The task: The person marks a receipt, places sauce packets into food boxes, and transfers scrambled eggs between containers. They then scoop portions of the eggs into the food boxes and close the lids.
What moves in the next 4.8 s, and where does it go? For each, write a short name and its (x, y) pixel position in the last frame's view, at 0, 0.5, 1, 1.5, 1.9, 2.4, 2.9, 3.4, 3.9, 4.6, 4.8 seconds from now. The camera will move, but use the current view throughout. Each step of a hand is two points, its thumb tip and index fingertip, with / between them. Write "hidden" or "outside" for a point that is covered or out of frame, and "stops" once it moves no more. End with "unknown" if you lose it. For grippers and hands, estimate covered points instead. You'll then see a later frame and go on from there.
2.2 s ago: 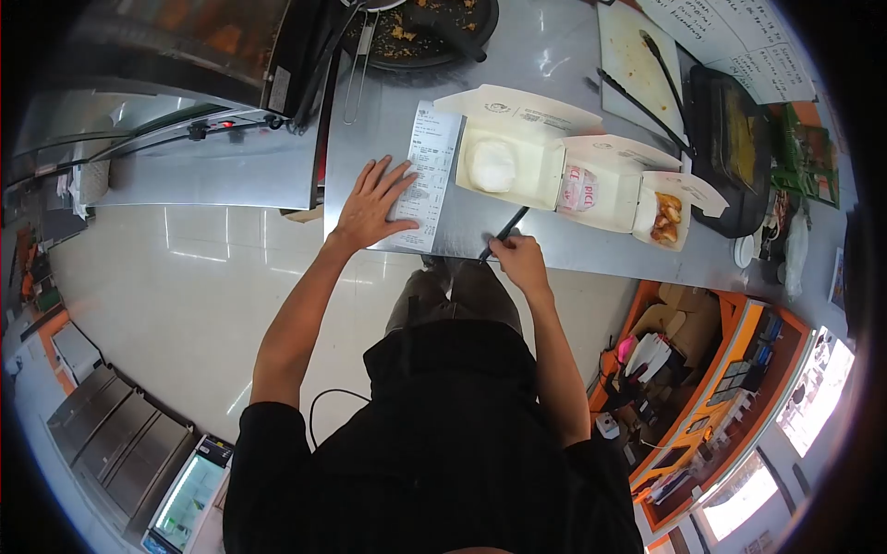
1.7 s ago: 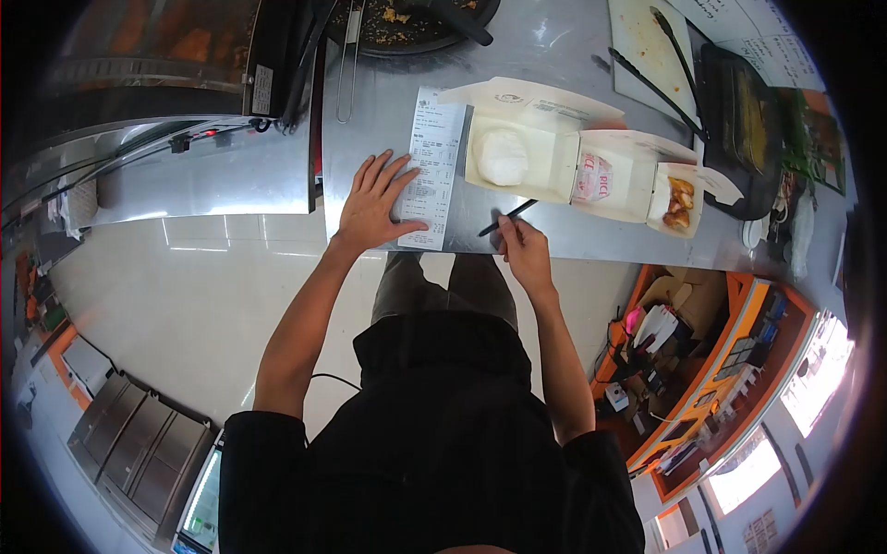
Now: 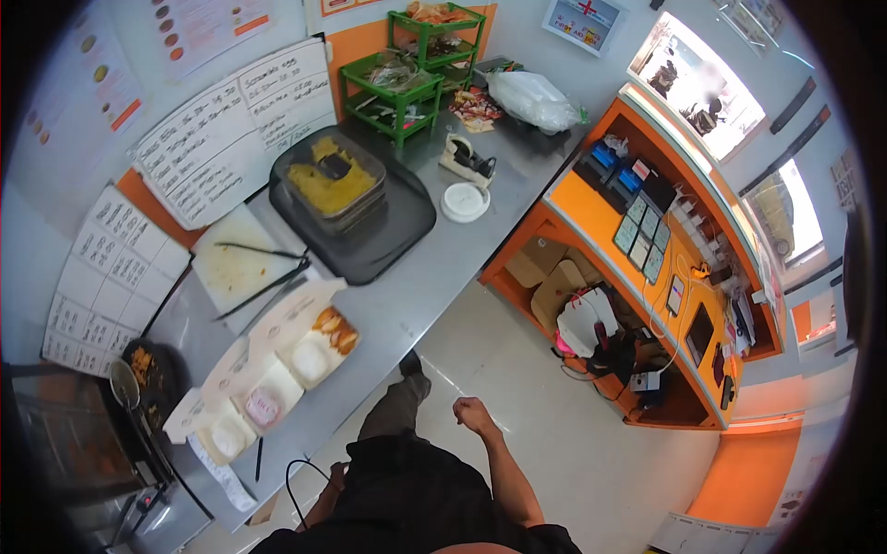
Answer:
black pen: (259, 458) (259, 458) (259, 458) (259, 458) (259, 458) (259, 458) (259, 458) (259, 458) (259, 458) (244, 488) (234, 493)
clear packet of brown sauce: hidden hidden hidden hidden (471, 60) (413, 174) (294, 331) stops
left hand: (355, 470)/(351, 469) (385, 401)/(383, 404) (413, 343)/(410, 350) (419, 329)/(417, 336) (408, 335)/(406, 340) (380, 442)/(373, 437) (415, 485)/(417, 480) (407, 486)/(406, 480) (239, 524)/(233, 524) (240, 498)/(213, 484) (241, 498)/(215, 482)
right hand: (458, 409)/(456, 416) (518, 203)/(515, 209) (448, 47)/(450, 47) (455, 36)/(462, 38) (482, 40)/(473, 43) (398, 134)/(390, 142) (281, 330)/(276, 326) (331, 387)/(335, 384) (262, 476)/(280, 473) (239, 488)/(243, 492) (232, 495)/(232, 493)

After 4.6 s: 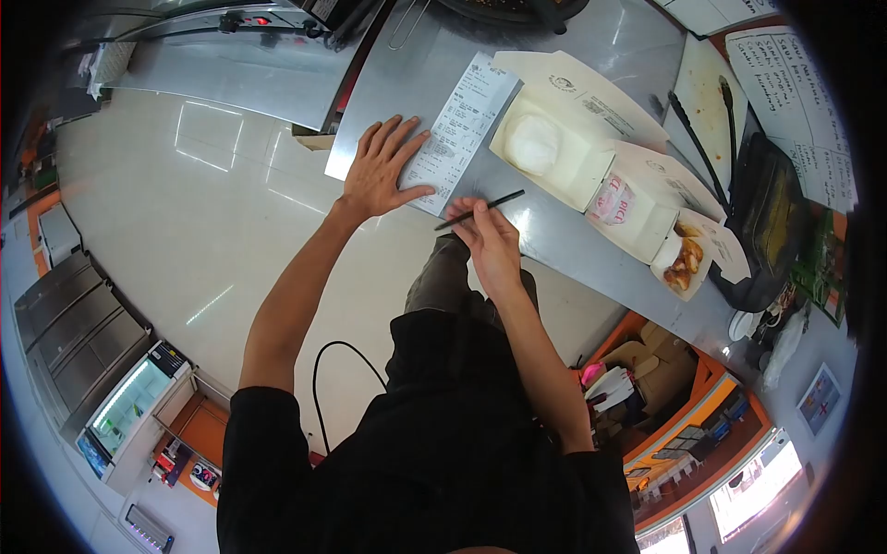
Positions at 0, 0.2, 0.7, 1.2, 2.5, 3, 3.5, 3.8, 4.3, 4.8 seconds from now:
black pen: (480, 209) (468, 201) (477, 194) (479, 180) (461, 188) stops
black mesh food cover: (762, 224) (762, 224) (762, 224) (762, 224) (762, 224) (762, 224) (773, 248) (787, 264) (840, 289) hidden
left hand: (433, 189)/(425, 133) (434, 191)/(431, 134) (434, 190)/(430, 134) (434, 189)/(430, 135) (448, 197)/(428, 136) (722, 336)/(736, 302) (762, 298)/(758, 269) (777, 319)/(774, 288) unknown
right hand: (478, 204)/(464, 205) (463, 200)/(464, 196) (455, 167)/(462, 157) (457, 163)/(467, 154) (564, 300)/(553, 290) (760, 329)/(755, 316) (777, 319)/(768, 302) (789, 328)/(777, 319) (837, 345)/(836, 328) (835, 310)/(836, 306)

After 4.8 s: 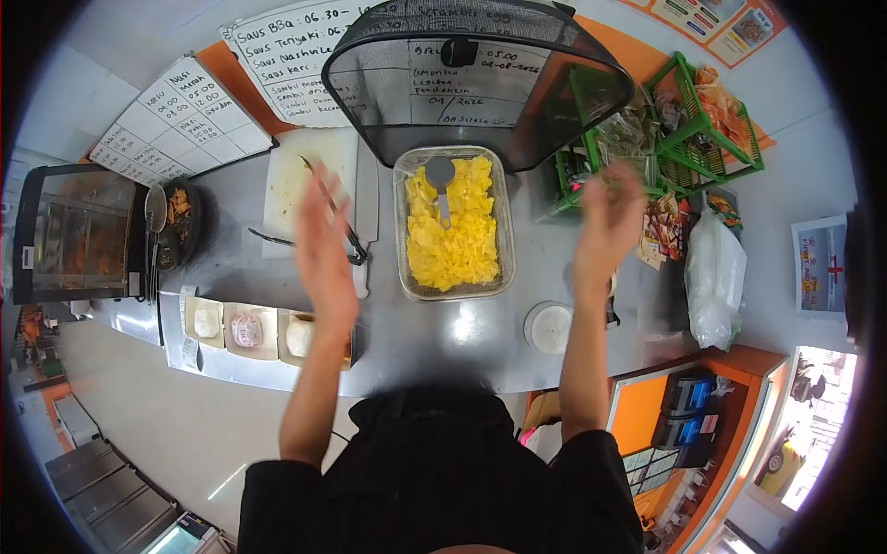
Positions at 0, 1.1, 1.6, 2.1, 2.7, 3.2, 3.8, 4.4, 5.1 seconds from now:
clear tray full of scrambled eggs: (453, 223) (455, 233) (485, 253) (567, 326) (526, 353) (513, 346) (513, 354) (494, 380) (446, 387)
clear tray with egg scraps: hidden hidden (432, 315) (467, 263) (445, 265) (436, 271) (397, 284) (426, 253) (426, 235)
gray measuring scoop: (439, 180) (439, 180) (475, 211) (571, 290) (526, 327) (516, 321) (523, 330) (495, 355) (433, 349)
left hand: (341, 211)/(320, 174) (408, 272)/(411, 256) (417, 276)/(415, 259) (409, 284)/(406, 270) (382, 295)/(381, 282) (351, 287)/(354, 272) (324, 257)/(326, 252) (362, 232)/(361, 227) (368, 204)/(366, 206)
right hand: (582, 184)/(600, 168) (506, 242)/(516, 250) (541, 286)/(552, 297) (611, 358)/(617, 373) (570, 370)/(579, 375) (553, 361)/(561, 369) (547, 372)/(554, 380) (529, 400)/(537, 409) (489, 389)/(497, 399)

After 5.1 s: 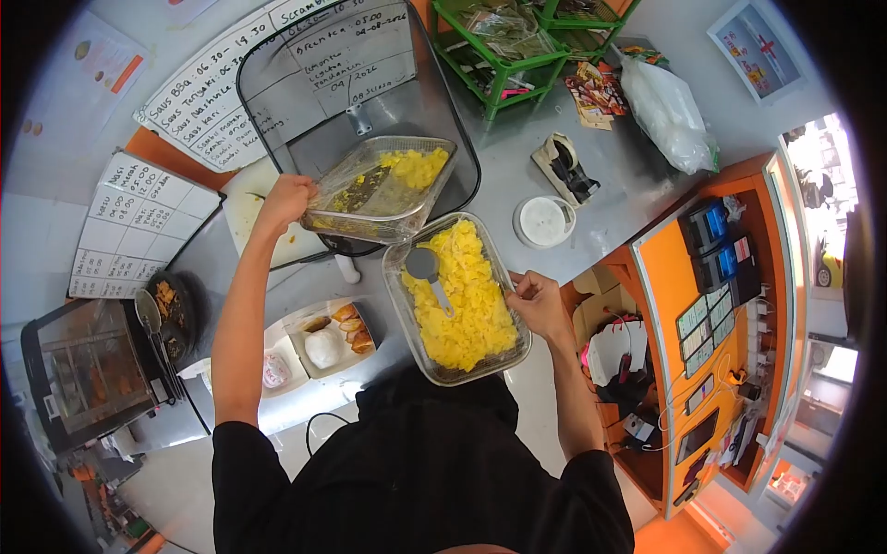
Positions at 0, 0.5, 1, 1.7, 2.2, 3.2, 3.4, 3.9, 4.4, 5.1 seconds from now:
clear tray full of scrambled eggs: (456, 299) (436, 293) (429, 239) (394, 211) (394, 211) (394, 211) (394, 211) (394, 211) hidden hidden
clear tray with egg scraps: (378, 190) (373, 185) (346, 235) (314, 314) (377, 317) (427, 232) (431, 234) (436, 220) (423, 228) (424, 231)
gray measuring scoop: (425, 270) (413, 254) (409, 230) (405, 196) (418, 184) (436, 246) (429, 261) (445, 185) (431, 204) (429, 211)
left hand: (315, 188)/(316, 193) (310, 181)/(314, 185) (269, 249)/(277, 240) (268, 381)/(262, 366) (332, 381)/(324, 367) (395, 279)/(381, 270) (391, 249)/(383, 246) (408, 234)/(391, 229) (389, 241)/(381, 239) (384, 260)/(376, 242)
right hand: (508, 296)/(520, 301) (491, 282)/(501, 288) (475, 231)/(484, 237) (438, 225)/(450, 212) (418, 209)/(431, 208) (473, 261)/(469, 259) (453, 281)/(446, 268) (455, 200)/(446, 178) (454, 230)/(448, 210) (451, 246)/(442, 223)

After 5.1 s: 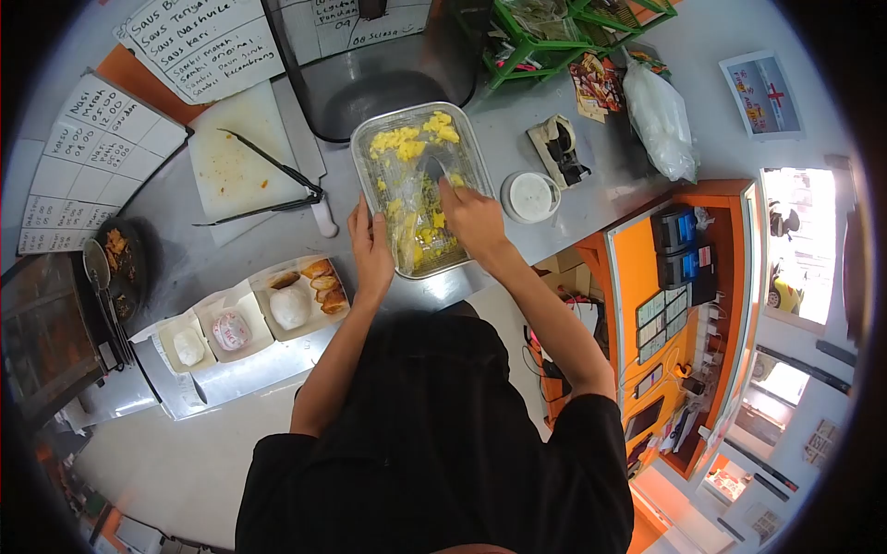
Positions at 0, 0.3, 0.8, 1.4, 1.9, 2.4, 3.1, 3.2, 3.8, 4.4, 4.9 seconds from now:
gray measuring scoop: (434, 169) (401, 157) (423, 175) (416, 250) (408, 197) (413, 253) (409, 243) (411, 243) (444, 233) (441, 238) (323, 306)
left hand: (376, 215)/(366, 195) (376, 215)/(365, 192) (387, 247)/(378, 215) (396, 258)/(373, 222) (399, 255)/(374, 222) (399, 254)/(374, 220) (401, 250)/(393, 216) (400, 249)/(396, 216) (397, 247)/(374, 212) (291, 333)/(273, 321) (294, 326)/(271, 317)
right hand: (449, 209)/(443, 184) (419, 199)/(413, 177) (447, 212)/(438, 191) (421, 271)/(418, 263) (430, 228)/(425, 212) (422, 276)/(422, 268) (437, 259)/(427, 266) (437, 260)/(427, 268) (472, 251)/(462, 257) (477, 258)/(472, 271) (358, 305)/(351, 308)

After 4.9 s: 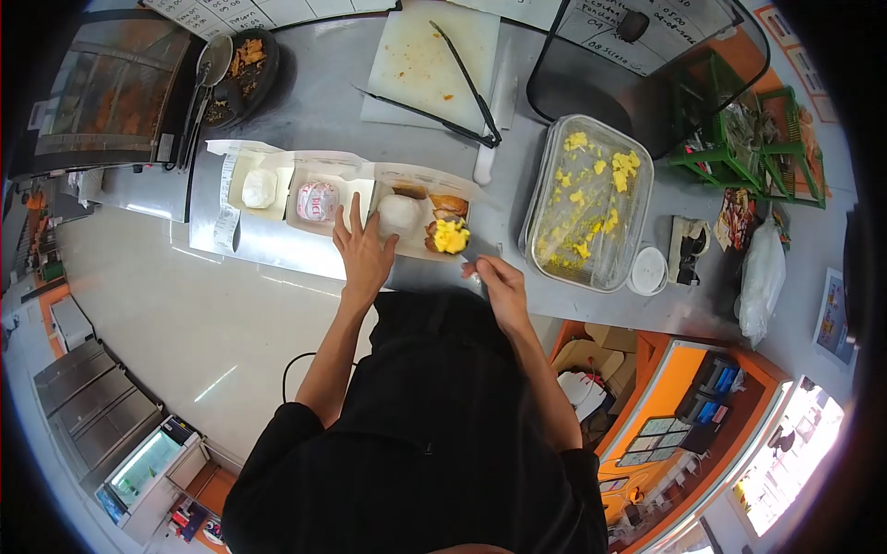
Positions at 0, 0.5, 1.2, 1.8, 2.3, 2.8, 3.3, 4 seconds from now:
gray measuring scoop: (450, 240) (441, 219) (387, 225) (464, 228) (608, 198) (613, 207) (549, 251) (570, 251)
left hand: (393, 238)/(379, 215) (404, 237)/(387, 216) (337, 254)/(335, 244) (360, 247)/(360, 234) (535, 243)/(550, 206) (544, 253)/(556, 212) (537, 254)/(551, 210) (545, 252)/(559, 215)
right hand: (481, 261)/(470, 259) (466, 239)/(456, 237) (409, 259)/(401, 240) (498, 257)/(488, 254) (599, 228)/(603, 218) (610, 245)/(616, 233) (547, 276)/(551, 268) (599, 278)/(592, 289)

